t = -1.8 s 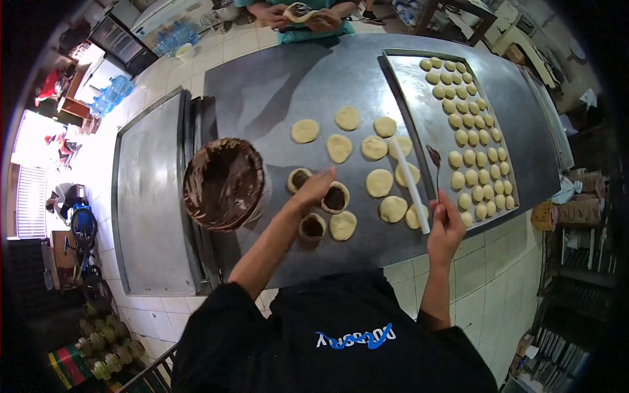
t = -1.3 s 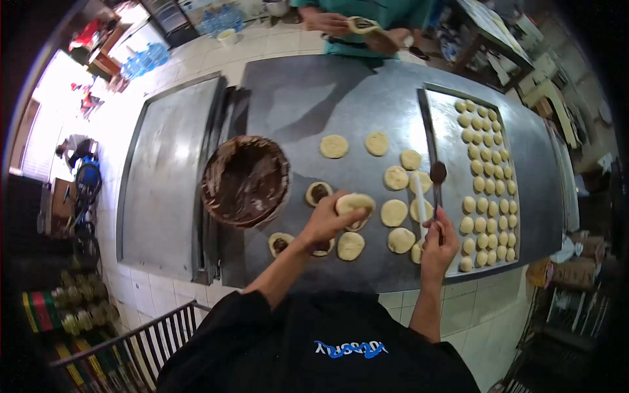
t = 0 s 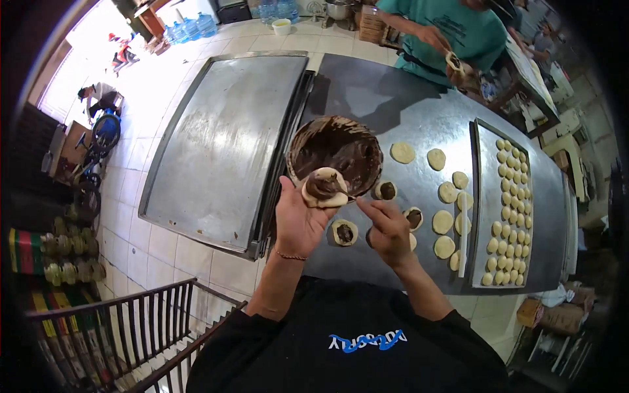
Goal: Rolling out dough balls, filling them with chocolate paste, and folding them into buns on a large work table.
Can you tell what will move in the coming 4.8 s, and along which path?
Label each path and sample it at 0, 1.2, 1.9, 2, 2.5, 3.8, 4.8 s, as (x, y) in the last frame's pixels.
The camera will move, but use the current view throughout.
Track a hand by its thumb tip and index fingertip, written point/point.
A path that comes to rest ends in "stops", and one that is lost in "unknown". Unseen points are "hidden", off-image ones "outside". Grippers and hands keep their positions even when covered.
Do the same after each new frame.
metal spoon: (343, 193) (365, 182) (334, 180) (330, 190) (335, 199) (396, 179) (342, 196)
round dough disc: (324, 188) (419, 180) stops
round dough disc: (402, 152) (364, 255) (280, 236) (285, 237) (317, 207) (391, 169) (391, 169)
round dough disc: (436, 159) (436, 159) (436, 159) (436, 159) (436, 159) (388, 237) (323, 190)
left hand: (279, 176)/(321, 169) (362, 245)/(366, 245) (259, 228)/(281, 224) (268, 229)/(286, 225) (276, 197)/(316, 188) (386, 226)/(397, 228) (281, 178)/(319, 172)
right hand: (378, 213)/(367, 196) (404, 188)/(394, 179) (352, 181)/(341, 177) (349, 188)/(339, 183) (373, 219)/(359, 206) (428, 196)/(421, 184) (378, 212)/(364, 199)

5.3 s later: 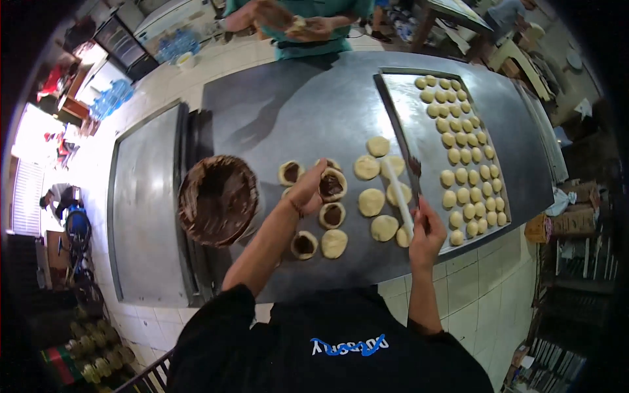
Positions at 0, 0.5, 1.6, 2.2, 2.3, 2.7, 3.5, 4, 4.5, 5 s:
metal spoon: (418, 183) (456, 213) (214, 236) (424, 201) (426, 209) (443, 200) (217, 229) (211, 233) (356, 187) (402, 201)
round dough disc: (332, 185) (332, 148) stops
round dough disc: (367, 167) (367, 175) (192, 258) (340, 198) (350, 179) (365, 174) stops
round dough disc: (371, 202) (371, 202) (371, 202) (371, 202) (371, 202) (383, 218) (220, 281) (190, 263) (231, 228) (358, 198)
left hand: (321, 158)/(336, 169) (366, 180)/(359, 174) (174, 257)/(197, 240) (324, 169)/(345, 180) (345, 164)/(355, 174) (382, 225)/(372, 221) (214, 281)/(220, 273) (177, 260)/(186, 248) (204, 227)/(227, 210) (357, 181)/(351, 177)
right hand: (418, 214)/(420, 200) (452, 236)/(454, 226) (239, 242)/(224, 235) (424, 232)/(425, 218) (427, 240)/(430, 226) (441, 228)/(442, 215) (224, 231)/(223, 226) (232, 241)/(224, 234) (373, 214)/(366, 199) (403, 218)/(413, 221)

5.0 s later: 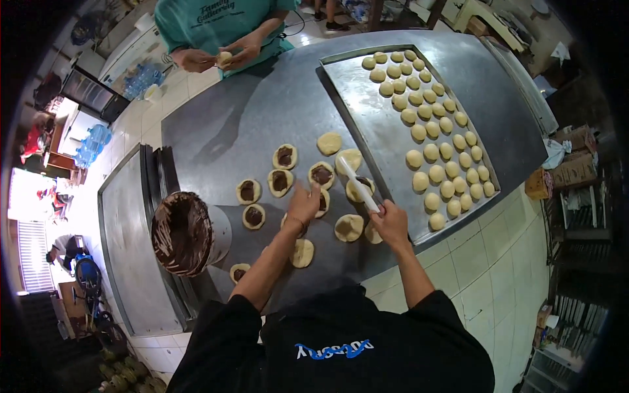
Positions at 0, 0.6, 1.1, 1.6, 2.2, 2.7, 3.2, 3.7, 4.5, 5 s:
metal spoon: (370, 195) (375, 160) (280, 211) (202, 256) (193, 266) (256, 243) (434, 210) (381, 152) (192, 245) (187, 265)
white rolling pin: (359, 186) (395, 178) stops
round dough disc: (349, 228) (300, 281) (211, 312) (197, 298) (193, 297) (203, 265) (346, 233) stops
round dough disc: (360, 189) (360, 189) (360, 189) (360, 189) (360, 189) (360, 189) (364, 188) (284, 262) (198, 317) (172, 292)
left hand: (315, 184)/(310, 181) (310, 280)/(311, 266) (206, 304)/(213, 297) (197, 294)/(201, 284) (186, 291)/(195, 280) (175, 269)/(199, 247) (361, 200)/(349, 191) (285, 262)/(286, 251) (199, 309)/(205, 300) (169, 286)/(181, 270)
right hand: (375, 212)/(385, 213) (374, 188)/(368, 185) (199, 215)/(204, 212) (209, 251)/(208, 250) (213, 270)/(204, 266) (300, 247)/(277, 240) (429, 234)/(432, 219) (375, 192)/(373, 174) (198, 245)/(197, 242) (209, 271)/(196, 265)

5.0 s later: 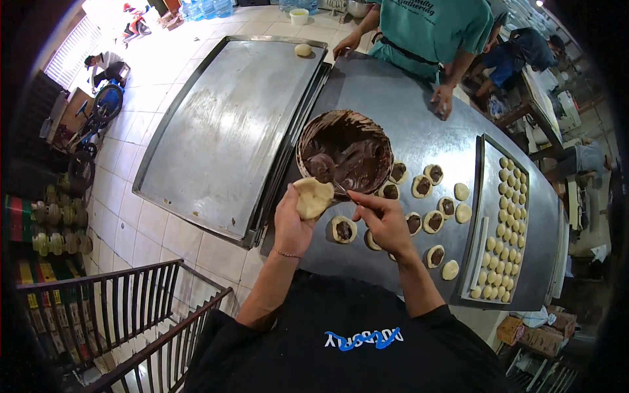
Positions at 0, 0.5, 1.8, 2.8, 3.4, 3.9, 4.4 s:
metal spoon: (337, 185) (464, 212) (388, 127) (345, 188) (349, 195) hidden hidden
round dough disc: (312, 197) (364, 194) hidden hidden (457, 241) stops
round piece of dough: (461, 192) (461, 192) (354, 246) (292, 226) (309, 197) (312, 218) (377, 233)
left hand: (286, 185)/(311, 182) (335, 176)/(365, 176) (360, 251)/(359, 241) (288, 215)/(296, 211) (257, 189)/(304, 175) (262, 207)/(302, 193) (354, 222)/(366, 211)
right hand: (361, 209)/(350, 193) (464, 238)/(465, 225) (408, 136)/(396, 122) (365, 191)/(355, 186) (393, 218)/(374, 200) (336, 169)/(330, 165) (390, 242)/(379, 223)

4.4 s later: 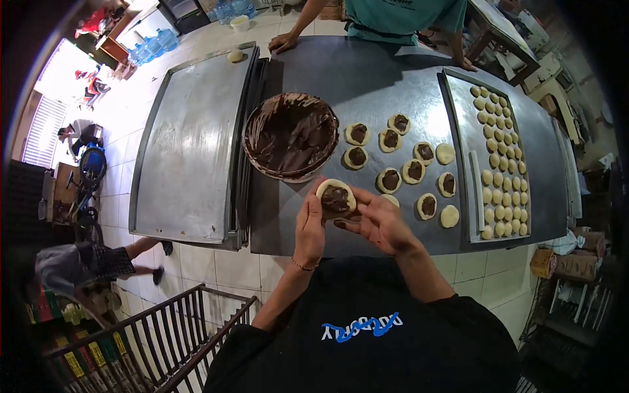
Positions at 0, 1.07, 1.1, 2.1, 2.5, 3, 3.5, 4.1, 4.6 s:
round piece of dough: (336, 198) (333, 207) (330, 205) (182, 245) (199, 234) (182, 205) (190, 201) stops
filled dough bun: (235, 56) hidden hidden hidden hidden hidden hidden (298, 31) (272, 180)
left hand: (312, 195)/(325, 181) (319, 217)/(328, 189) (313, 219)/(323, 190) (187, 246)/(183, 218) (184, 230)/(205, 213) (192, 201)/(186, 194) (216, 194)/(209, 187) (233, 189)/(234, 175) (232, 183)/(243, 164)
right hand: (356, 204)/(341, 188) (345, 215)/(340, 198) (335, 216)/(331, 198) (196, 238)/(195, 230) (206, 227)/(205, 221) (258, 153)/(249, 133) (289, 4)/outside (281, 35)/(279, 23) (246, 202)/(236, 159)

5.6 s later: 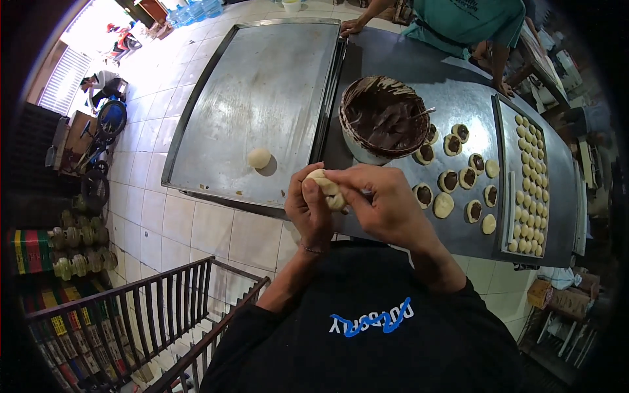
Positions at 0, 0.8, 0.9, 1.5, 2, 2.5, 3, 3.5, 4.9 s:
round piece of dough: (259, 157) (259, 157) (259, 157) (259, 157) (259, 157) (259, 157) (259, 157) (259, 157) (273, 155)
filled dough bun: (325, 190) (324, 195) (321, 192) (323, 196) (274, 123) (278, 125) (276, 127) (282, 118) (289, 114)
left hand: (306, 182)/(318, 167) (288, 174)/(327, 160) (290, 171)/(329, 161) (305, 173)/(341, 176) (294, 127)/(278, 120) (265, 148)/(266, 118) (268, 146)/(269, 112) (290, 136)/(285, 107) (242, 172)/(235, 155)
right hand: (338, 197)/(329, 174) (335, 195)/(333, 187) (337, 197)/(333, 187) (337, 201)/(329, 183) (317, 156)/(320, 127) (288, 140)/(280, 119) (287, 144)/(274, 117) (315, 153)/(321, 123) (269, 167)/(266, 152)

